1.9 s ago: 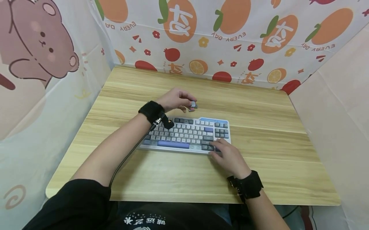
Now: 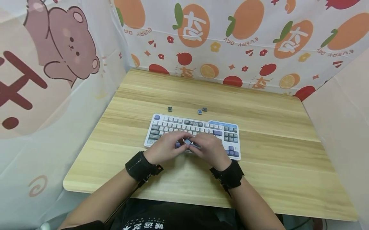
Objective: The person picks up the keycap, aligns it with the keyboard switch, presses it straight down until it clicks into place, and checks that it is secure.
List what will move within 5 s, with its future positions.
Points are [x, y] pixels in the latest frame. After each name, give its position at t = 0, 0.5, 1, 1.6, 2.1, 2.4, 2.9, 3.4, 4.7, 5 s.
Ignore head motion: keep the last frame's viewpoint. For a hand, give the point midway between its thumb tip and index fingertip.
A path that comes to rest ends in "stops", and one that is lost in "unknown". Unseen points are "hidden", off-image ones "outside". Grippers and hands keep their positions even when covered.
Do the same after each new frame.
light blue keycap: [188, 142] [183, 148] [147, 141] [146, 142] [147, 142] [148, 142] hidden hidden [148, 141] [148, 141]
left hand: [181, 142] [175, 150] [143, 142] [139, 146] [139, 144] [140, 144] [137, 145] [139, 144] stops
right hand: [178, 144] [172, 152] [177, 149] [181, 148] [182, 148] [183, 148] [183, 149] [184, 148] [186, 145] [186, 145]

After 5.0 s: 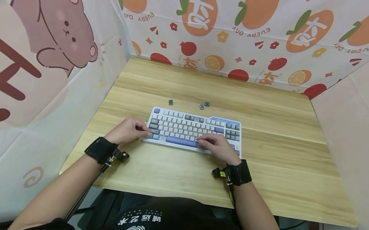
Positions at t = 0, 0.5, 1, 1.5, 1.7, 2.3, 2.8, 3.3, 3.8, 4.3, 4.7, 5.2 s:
gray keycap: [171, 102] [171, 102] [171, 102] [171, 102] [171, 102] [171, 102] [171, 102] [180, 105] [191, 109] [186, 119] [185, 123] [179, 124]
left hand: [140, 136] [139, 136] [140, 136] [139, 136] [139, 135] [146, 123] [163, 100] [164, 101] [183, 105] [177, 117] [174, 126] [167, 124]
right hand: [188, 142] [189, 142] [188, 142] [188, 143] [188, 143] [188, 142] [188, 142] [188, 141] [188, 138] [189, 133] [180, 130] [169, 126]

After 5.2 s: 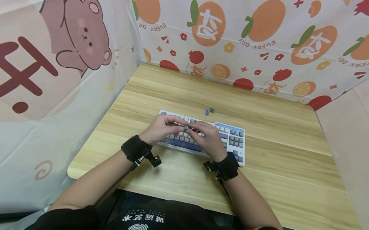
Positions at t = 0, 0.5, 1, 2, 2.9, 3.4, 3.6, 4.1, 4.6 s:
gray keycap: [186, 128] [169, 140] [167, 139] [167, 141] [167, 141] [167, 141] [167, 141] hidden hidden
light blue keycap: [207, 112] [207, 112] [207, 112] hidden hidden [203, 115] [205, 119] [203, 128] [201, 131]
left hand: [175, 127] [158, 122] [155, 136] [156, 141] [156, 142] [157, 142] [158, 140] [176, 129] [187, 135]
right hand: [176, 129] [160, 139] [157, 141] [186, 115] [190, 115] [191, 116] [192, 119] [191, 127] [189, 131]

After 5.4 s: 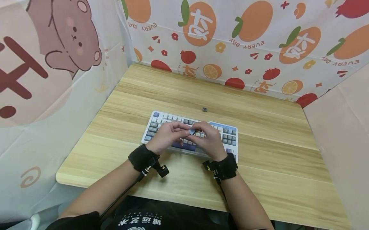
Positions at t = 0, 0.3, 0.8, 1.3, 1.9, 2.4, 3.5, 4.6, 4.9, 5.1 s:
light blue keycap: [192, 132] [189, 133] [202, 144] [199, 149] stops
left hand: [180, 132] [179, 130] [179, 139] [177, 145] [177, 145] [179, 146] [180, 147] [179, 151] stops
right hand: [179, 134] [179, 134] [189, 146] [188, 151] [188, 151] [189, 152] [188, 151] [189, 148] [191, 125] [194, 114]

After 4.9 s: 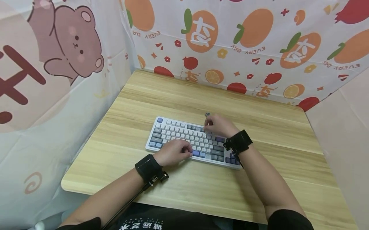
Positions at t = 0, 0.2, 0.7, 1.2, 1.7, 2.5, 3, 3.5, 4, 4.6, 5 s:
gray keycap: [208, 114] [208, 114] [208, 115] [208, 115] [208, 114] [211, 120] [198, 142] [204, 151] [210, 155] stops
left hand: [183, 156] [182, 156] [182, 156] [182, 157] [183, 156] [183, 155] [187, 142] [194, 152] [191, 150] [191, 152] [191, 153]
right hand: [195, 129] [197, 118] [197, 117] [198, 117] [197, 114] [198, 118] [188, 142] [194, 151] [200, 157] stops

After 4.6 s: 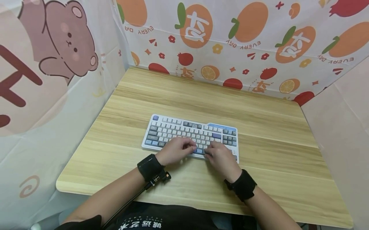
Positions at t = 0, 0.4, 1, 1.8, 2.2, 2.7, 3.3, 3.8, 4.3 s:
left hand: [187, 150] [187, 151] [187, 151] [189, 152] [193, 154] [194, 152] [192, 153] [176, 147] [173, 148]

